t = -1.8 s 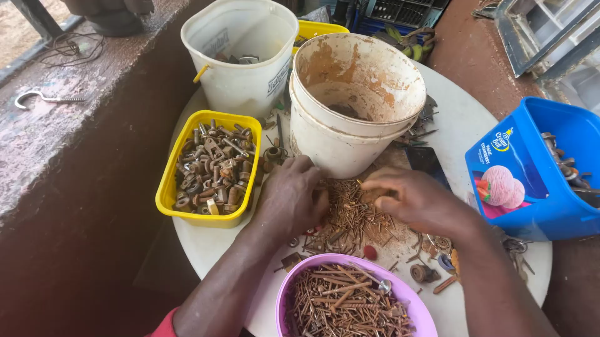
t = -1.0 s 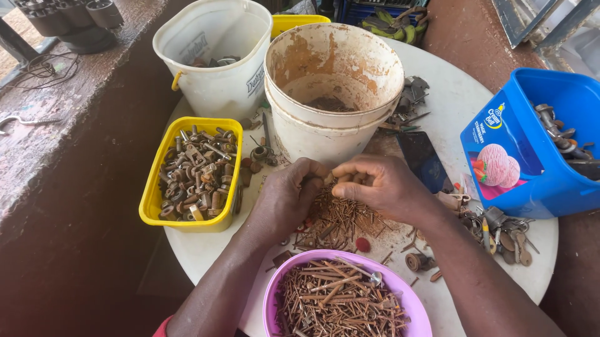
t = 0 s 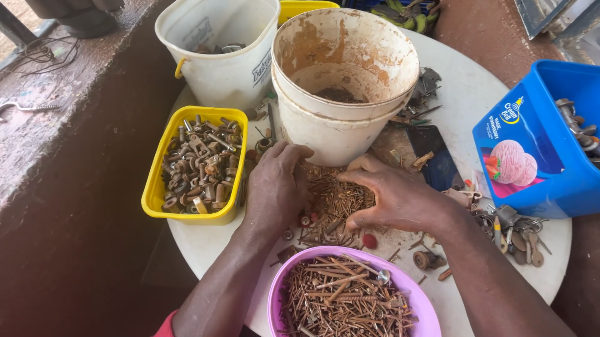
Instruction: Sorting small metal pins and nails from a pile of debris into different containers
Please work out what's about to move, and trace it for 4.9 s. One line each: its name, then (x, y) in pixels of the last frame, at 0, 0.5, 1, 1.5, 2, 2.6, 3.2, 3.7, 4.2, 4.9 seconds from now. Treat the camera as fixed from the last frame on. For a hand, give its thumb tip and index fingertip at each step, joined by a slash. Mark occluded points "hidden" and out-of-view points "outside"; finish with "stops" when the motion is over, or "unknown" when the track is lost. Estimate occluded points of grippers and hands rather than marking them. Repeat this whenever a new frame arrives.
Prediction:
small red plastic piece: (315, 216) (315, 216) (315, 216) (315, 216) (315, 216) (315, 216) (315, 216) (315, 216) (315, 216) (328, 210)
bunch of small rusty nails: (354, 194) (367, 188) (371, 184) (376, 172) (384, 181) (380, 179) (387, 176) (374, 174) (363, 185) (353, 203)
left hand: (296, 164)/(309, 155) (298, 165)/(309, 157) (299, 165)/(310, 157) (302, 166)/(312, 158) (301, 169)/(313, 161) (301, 169)/(312, 164) (319, 167)/(327, 166) (340, 177)/(336, 174) (198, 158)/(197, 157) (283, 231)/(300, 208)
right hand: (343, 229)/(337, 175) (356, 214)/(344, 170) (369, 191)/(347, 168) (376, 175)/(355, 155) (372, 183)/(363, 181) (370, 183)/(365, 181) (373, 183)/(372, 186) (358, 171)/(351, 176) (345, 198)/(339, 175) (332, 214)/(329, 211)

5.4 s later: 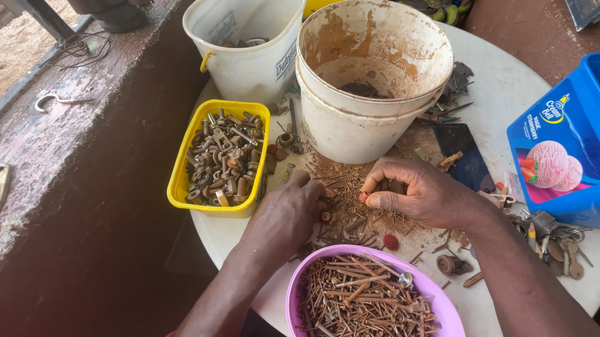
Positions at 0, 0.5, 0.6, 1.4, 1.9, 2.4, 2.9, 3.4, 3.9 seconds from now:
small red plastic piece: (364, 197) (373, 194) (385, 193) (410, 189) (410, 208) hidden hidden hidden hidden
short grey metal rod: (355, 225) (355, 225) (355, 225) (355, 225) (355, 225) (355, 225) (359, 219) (364, 212) (368, 205)
bunch of small rusty nails: (391, 187) (401, 183) (410, 182) (435, 176) (433, 193) (436, 197) (411, 205) (425, 200) (402, 194)
left hand: (313, 203)/(320, 202) (337, 199)/(338, 196) (336, 197)/(337, 196) (325, 194)/(330, 189) (358, 163)/(355, 161) (359, 181)/(359, 198) (344, 205)/(335, 209) (334, 178)/(340, 180) (354, 205)/(355, 205)
right hand: (365, 193)/(361, 193) (379, 189)/(374, 192) (394, 191)/(386, 196) (413, 190)/(413, 193) (416, 213)/(421, 214) (434, 216)/(429, 217) (405, 221)/(407, 222) (423, 222)/(420, 218) (380, 206)/(372, 203)

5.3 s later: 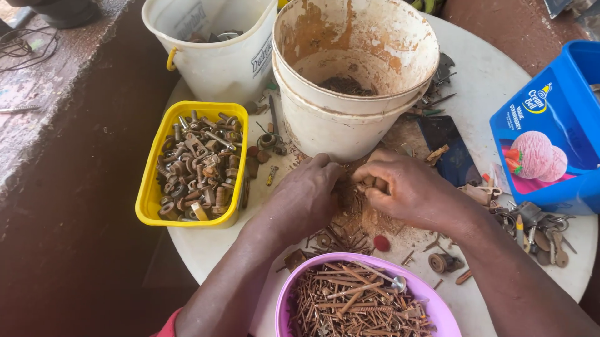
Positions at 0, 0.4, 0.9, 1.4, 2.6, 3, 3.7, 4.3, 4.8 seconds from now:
bunch of small rusty nails: (368, 184) (391, 170) (361, 185) (372, 170) (361, 177) (377, 175) (360, 180) (353, 183) (380, 169)
left hand: (334, 195)/(340, 185) (329, 188)/(340, 176) (328, 191)/(338, 179) (348, 179)/(350, 171) (341, 186)/(348, 179) (335, 182)/(344, 176) (340, 186)/(349, 177) (329, 177)/(344, 168) (300, 155)/(312, 142)
right hand: (368, 192)/(353, 182) (383, 177)/(365, 166) (368, 189)/(355, 176) (373, 171)/(359, 155) (368, 182)/(357, 171) (374, 180)/(356, 168) (364, 181)/(346, 163) (332, 197)/(340, 163) (363, 184)/(358, 171)

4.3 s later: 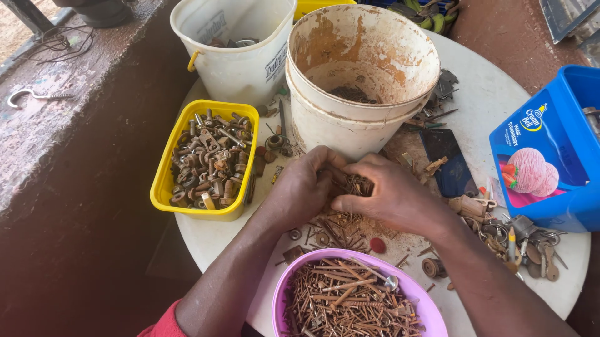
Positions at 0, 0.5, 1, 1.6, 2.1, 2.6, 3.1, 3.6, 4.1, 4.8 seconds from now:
bunch of small rusty nails: (354, 185) (380, 174) (374, 181) (381, 62) hidden hidden hidden hidden hidden hidden
bunch of small rusty nails: hidden hidden hidden hidden (356, 195) (368, 186) (359, 195) (386, 179) (389, 177) (378, 180)
left hand: (331, 178)/(346, 170) (306, 156)/(318, 144) (310, 163)/(320, 144) (309, 166)/(320, 156) (325, 204)/(336, 170) (332, 194)/(334, 183) (343, 213)/(345, 181) (333, 190)/(341, 178) (335, 185)/(337, 175) (328, 196)/(334, 188)
right hand: (333, 197)/(343, 166) (363, 187)/(359, 175) (376, 191)/(367, 180) (384, 49)/(369, 29) (361, 225)/(359, 172) (366, 191)/(356, 184) (356, 209)/(349, 178) (374, 183)/(361, 176) (374, 180)/(361, 168) (373, 185)/(360, 177)

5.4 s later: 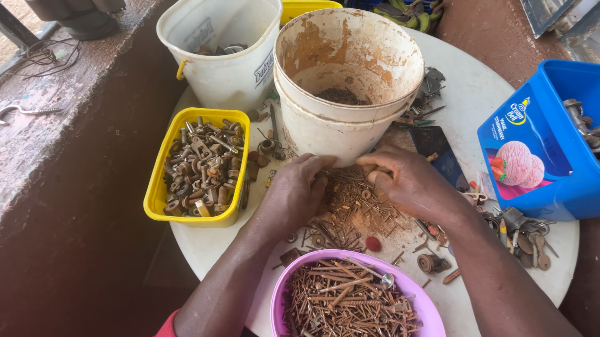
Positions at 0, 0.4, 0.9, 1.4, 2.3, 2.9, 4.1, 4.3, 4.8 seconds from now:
bunch of small rusty nails: (373, 171) (357, 183) (353, 182) (350, 179) (377, 173) (371, 181) (376, 62) hidden hidden
left hand: (324, 178)/(337, 165) (320, 184)/(323, 177) (330, 183)/(329, 179) (339, 180)/(340, 177) (309, 168)/(315, 161) (309, 167)/(315, 161) (304, 170)/(308, 168) (308, 169)/(313, 157) (302, 180)/(311, 168)
right hand: (372, 172)/(356, 157) (357, 182)/(344, 171) (357, 184)/(343, 163) (345, 189)/(344, 161) (365, 171)/(358, 162) (358, 189)/(348, 174) (376, 62)/(360, 40) (430, 53)/(413, 44) (380, 165)/(370, 159)

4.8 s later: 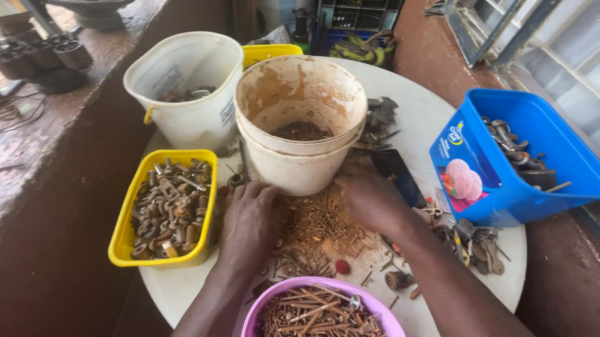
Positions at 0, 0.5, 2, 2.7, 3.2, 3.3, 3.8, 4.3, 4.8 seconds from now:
bunch of small rusty nails: (333, 208) (345, 206) (341, 196) (360, 218) (338, 243) (329, 252) (346, 236) (332, 251) (343, 239)
square rusty metal plate: (262, 288) (262, 288) (262, 288) (262, 288) hidden hidden hidden hidden (279, 255)
left hand: (270, 207)/(279, 194) (280, 200)/(282, 196) (294, 213)/(294, 209) (280, 221)/(287, 207) (287, 274)/(288, 237) (290, 277)/(290, 240) (264, 255)/(279, 238) (285, 282)/(287, 269) (272, 269)/(269, 251)
right hand: (341, 187)/(332, 182) (349, 215)/(336, 198) (338, 200)/(325, 194) (357, 242)/(353, 219) (332, 266)/(329, 255) (326, 273)/(322, 256) (338, 258)/(341, 260) (319, 272)/(330, 259) (330, 259)/(338, 251)

